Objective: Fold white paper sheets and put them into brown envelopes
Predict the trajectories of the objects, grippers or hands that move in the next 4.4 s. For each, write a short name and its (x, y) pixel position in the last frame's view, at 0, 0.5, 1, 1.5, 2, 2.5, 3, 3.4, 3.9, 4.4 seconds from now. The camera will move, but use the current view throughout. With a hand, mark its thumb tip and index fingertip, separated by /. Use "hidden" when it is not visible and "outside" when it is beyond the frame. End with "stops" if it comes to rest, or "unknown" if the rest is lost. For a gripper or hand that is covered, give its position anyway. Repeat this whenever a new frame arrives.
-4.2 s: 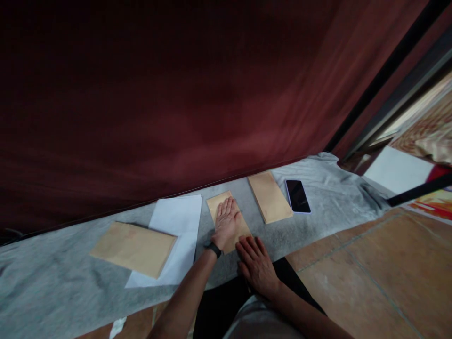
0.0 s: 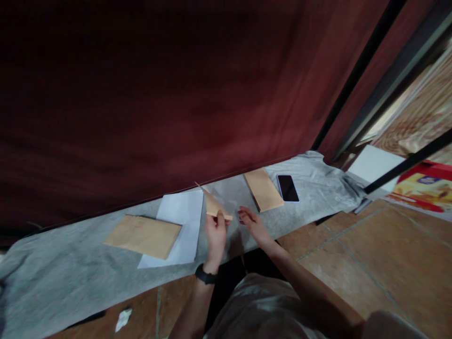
brown envelope: (217, 205) (227, 211) stops
left hand: (222, 213)/(222, 212) (231, 230)/(236, 237) (243, 246)/(241, 229) (237, 245)/(238, 228) (237, 209)/(236, 198) (236, 205)/(235, 195) (238, 212)/(236, 200) (239, 219)/(238, 206) (239, 242)/(239, 225) (238, 218)/(237, 206)
right hand: (240, 214)/(237, 212) (243, 225)/(243, 225) (248, 228)/(245, 223) (243, 247)/(237, 233) (240, 247)/(234, 233) stops

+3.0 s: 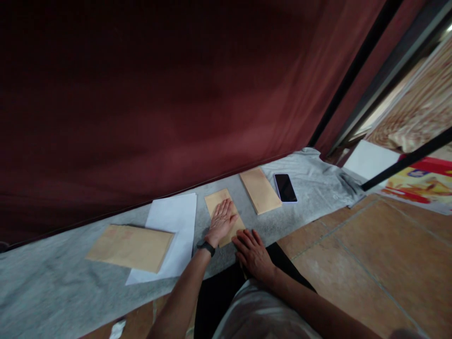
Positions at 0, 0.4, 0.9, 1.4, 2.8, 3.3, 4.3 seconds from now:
left hand: (235, 216)/(233, 203) (236, 224)/(234, 209) (237, 248)/(236, 230) (235, 223)/(233, 210) (235, 260)/(234, 239) (235, 260)/(234, 239) (236, 225)/(234, 211)

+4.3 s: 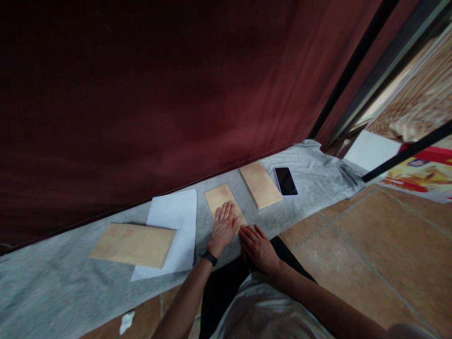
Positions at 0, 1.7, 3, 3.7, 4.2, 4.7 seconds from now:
left hand: (237, 220)/(234, 206) (226, 234)/(217, 226) (233, 235)/(229, 230) (237, 214)/(233, 202) (237, 203)/(234, 192) (243, 223)/(241, 209)

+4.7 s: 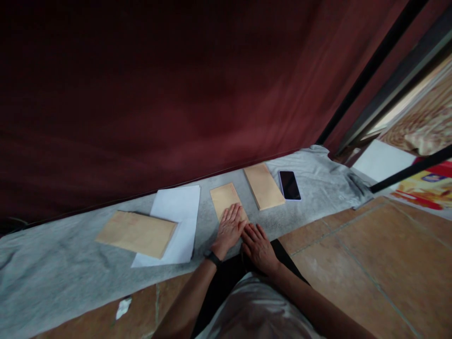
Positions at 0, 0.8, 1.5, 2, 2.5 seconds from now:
left hand: (244, 222)/(242, 208) (235, 233)/(239, 217) (228, 230)/(229, 236) (243, 242)/(245, 234) (240, 244)/(245, 229)
right hand: (244, 244)/(239, 232) (248, 225)/(242, 220) (241, 227)/(239, 227) (249, 228)/(244, 227) (247, 246)/(241, 232)

